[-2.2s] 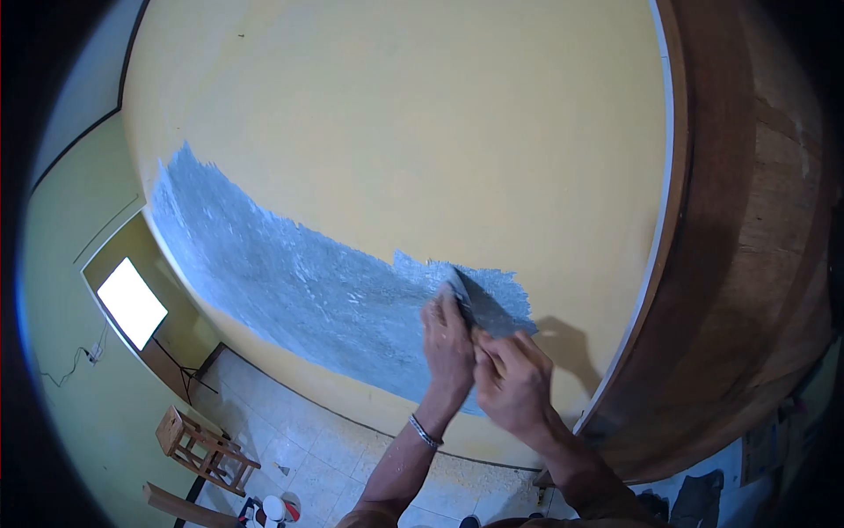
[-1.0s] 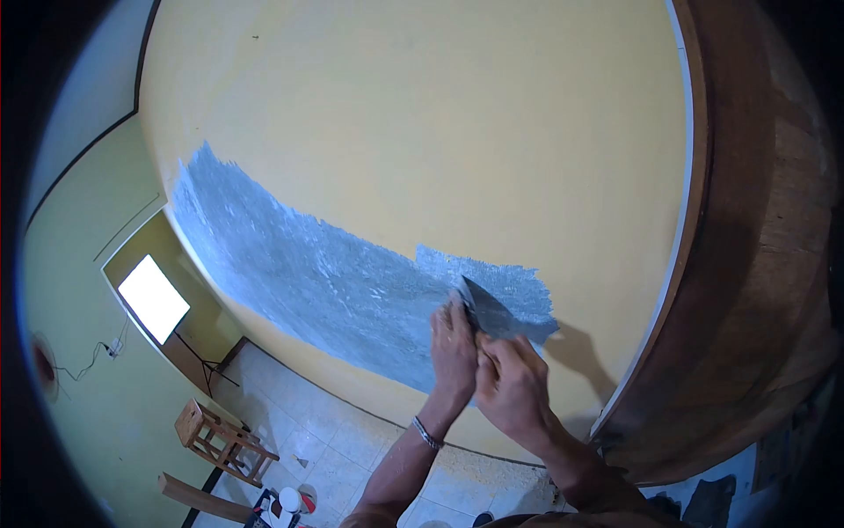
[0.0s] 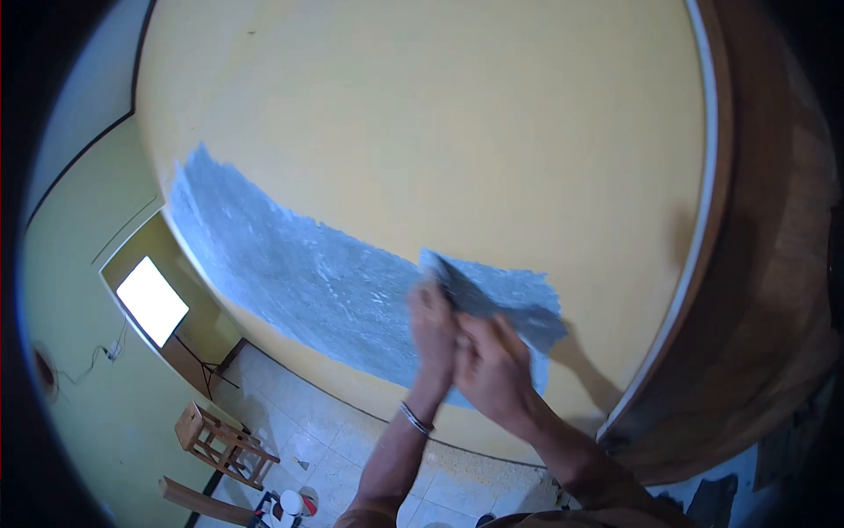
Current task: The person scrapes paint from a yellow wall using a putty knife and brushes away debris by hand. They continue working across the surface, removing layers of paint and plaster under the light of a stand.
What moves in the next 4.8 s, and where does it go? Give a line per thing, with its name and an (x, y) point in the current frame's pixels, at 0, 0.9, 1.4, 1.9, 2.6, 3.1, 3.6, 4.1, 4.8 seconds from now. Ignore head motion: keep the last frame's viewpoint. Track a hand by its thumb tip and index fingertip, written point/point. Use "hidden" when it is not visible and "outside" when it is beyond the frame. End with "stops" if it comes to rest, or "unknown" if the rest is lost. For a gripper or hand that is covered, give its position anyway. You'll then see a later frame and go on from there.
putty knife with wooden handle: (446, 290) (492, 295) (536, 311) (521, 307) (480, 292) (474, 287) (485, 301) (477, 296) (474, 289)
left hand: (451, 308)/(428, 272) (501, 310)/(474, 269) (527, 324)/(506, 275) (516, 325)/(499, 279) (487, 310)/(467, 267) (483, 297)/(455, 259) (493, 313)/(462, 275) (492, 316)/(460, 275) (479, 291)/(448, 257)
right hand: (469, 338)/(464, 321) (517, 340)/(518, 329) (552, 359)/(552, 346) (545, 360)/(545, 347) (502, 349)/(499, 336) (495, 339)/(493, 330) (503, 345)/(501, 336) (492, 346)/(488, 338) (479, 324)/(477, 321)

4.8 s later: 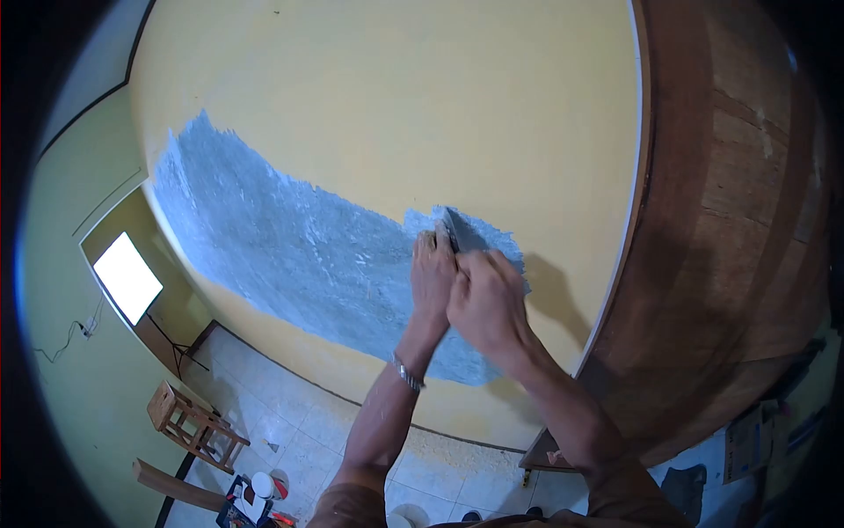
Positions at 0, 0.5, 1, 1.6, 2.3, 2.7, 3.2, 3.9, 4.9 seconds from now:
putty knife with wooden handle: (452, 239) (439, 243) (420, 225) (509, 285) (479, 243) (444, 226) (514, 265) (532, 270) (502, 238)
left hand: (456, 245)/(431, 215) (444, 252)/(422, 224) (436, 252)/(421, 220) (505, 298)/(488, 256) (485, 261)/(462, 223) (453, 239)/(423, 208) (516, 283)/(493, 238) (527, 281)/(509, 234) (503, 255)/(479, 216)
right hand: (457, 262)/(455, 260) (436, 274)/(441, 269) (433, 260)/(436, 258) (527, 326)/(528, 314) (505, 281)/(505, 274) (470, 256)/(468, 250) (535, 302)/(534, 293) (548, 306)/(550, 294) (528, 278)/(529, 271)

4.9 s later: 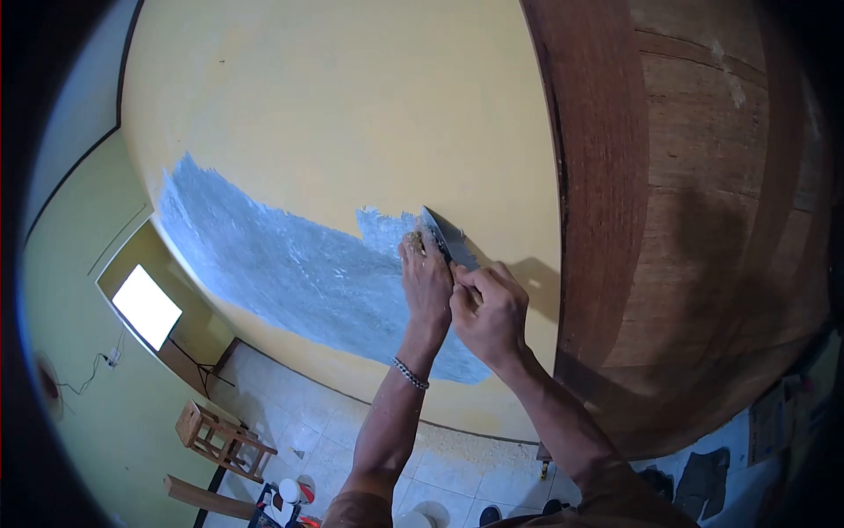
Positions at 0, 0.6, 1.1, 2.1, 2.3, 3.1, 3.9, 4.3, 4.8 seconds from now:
putty knife with wooden handle: (442, 246) (411, 231) (458, 250) (396, 229) (405, 237) (394, 246) (466, 258) (355, 218) (370, 227)
left hand: (452, 260)/(423, 224) (429, 246)/(410, 227) (464, 262)/(443, 239) (411, 241)/(392, 223) (419, 249)/(397, 224) (410, 258)/(390, 232) (468, 266)/(442, 227) (379, 227)/(359, 212) (385, 235)/(367, 216)
right hand: (466, 285)/(465, 278) (434, 263)/(433, 256) (477, 291)/(478, 283) (419, 262)/(418, 257) (418, 270)/(413, 263) (407, 277)/(405, 275) (487, 297)/(485, 286) (367, 243)/(371, 244) (366, 258)/(371, 259)

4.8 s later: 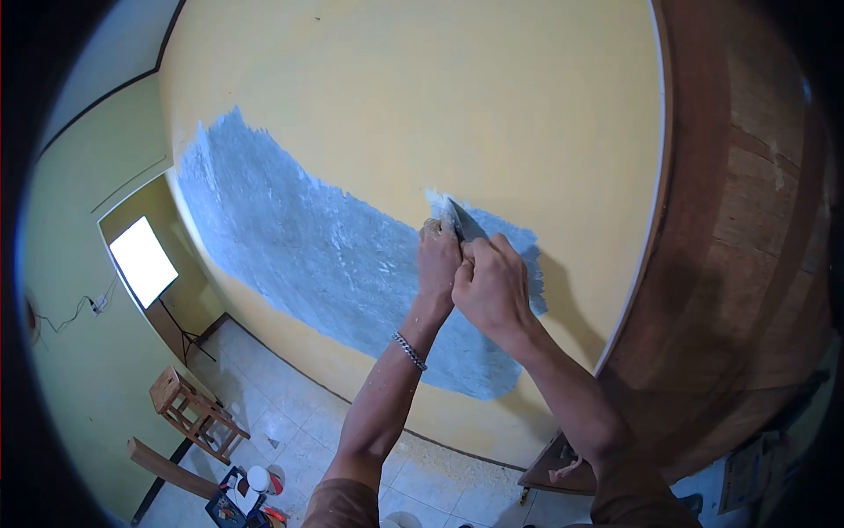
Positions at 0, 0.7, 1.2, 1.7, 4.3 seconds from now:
putty knife with wooden handle: (456, 226) (488, 233) (466, 222) (474, 224) (457, 370)
left hand: (460, 238)/(444, 215) (492, 247)/(467, 212) (483, 239)/(460, 225) (481, 233)/(460, 223) (381, 484)/(382, 484)
right hand: (459, 255)/(462, 257) (507, 263)/(506, 263) (485, 246)/(488, 248) (492, 252)/(492, 253) (464, 384)/(466, 382)

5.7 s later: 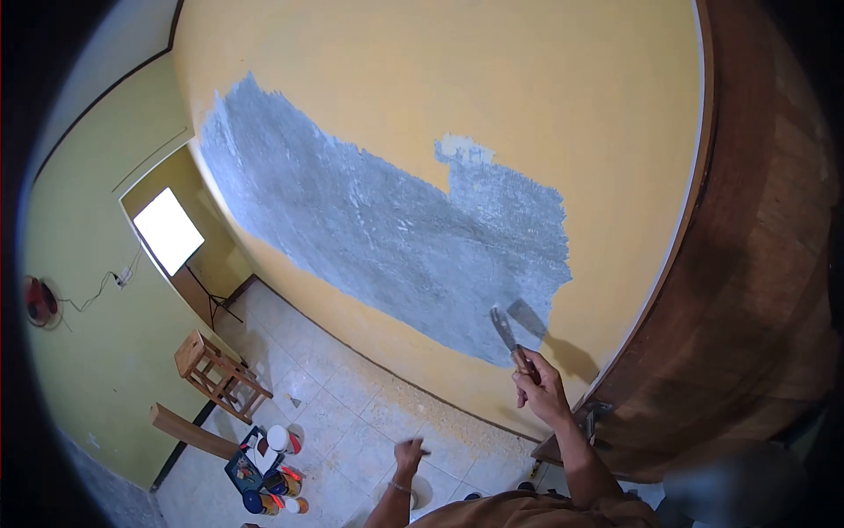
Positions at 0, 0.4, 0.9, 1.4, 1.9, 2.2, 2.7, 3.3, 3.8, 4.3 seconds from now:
putty knife with wooden handle: (509, 338) (523, 322) (503, 194) (492, 196) (485, 167) (484, 165) (504, 245) (535, 288) (515, 207) (504, 197)
left hand: (419, 437)/(424, 441) (501, 329)/(492, 293) (507, 215)/(480, 172) (495, 210)/(471, 167) (489, 183)/(462, 144) (480, 174)/(462, 144) (495, 258)/(479, 216) (502, 273)/(527, 285) (501, 188)/(515, 202) (497, 181)/(511, 197)
right hand: (516, 374)/(516, 350) (537, 355)/(538, 334) (525, 237)/(525, 221) (505, 234)/(503, 219) (501, 203)/(497, 190) (485, 189)/(483, 179) (512, 276)/(517, 263) (548, 326)/(550, 308) (523, 251)/(521, 234) (507, 248)/(507, 234)

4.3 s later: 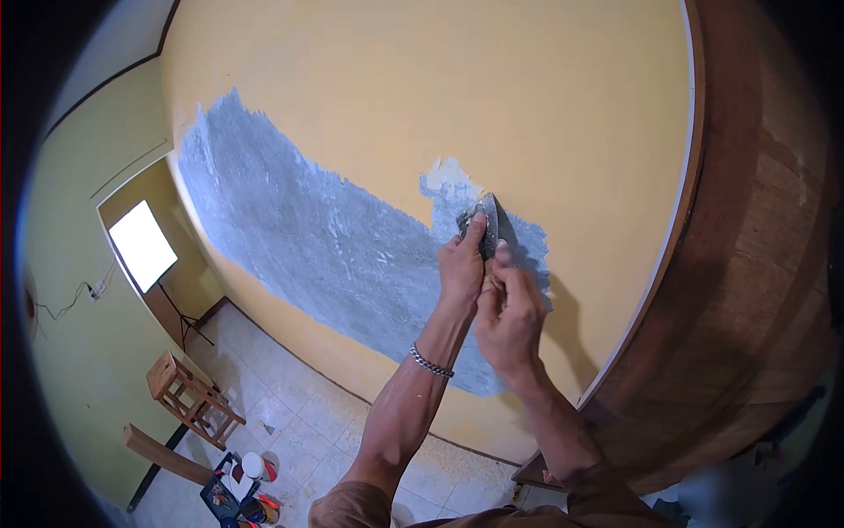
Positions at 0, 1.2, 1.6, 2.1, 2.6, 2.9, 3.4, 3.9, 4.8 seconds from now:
putty knife with wooden handle: (491, 234) (464, 202) (505, 267) (477, 195) (470, 191) (445, 165) (439, 173) (459, 199) (437, 202)
left hand: (483, 218)/(496, 233) (452, 190)/(466, 204) (488, 241)/(506, 262) (458, 184)/(476, 205) (439, 170)/(462, 188) (432, 158)/(450, 175) (427, 164)/(444, 177) (438, 179)/(455, 194) (424, 185)/(440, 199)
right hand: (494, 285)/(494, 272) (459, 255)/(459, 246) (512, 311)/(513, 296) (483, 251)/(493, 215) (474, 238)/(478, 206) (460, 217)/(461, 188) (440, 222)/(447, 199) (459, 247)/(461, 220) (443, 252)/(446, 227)

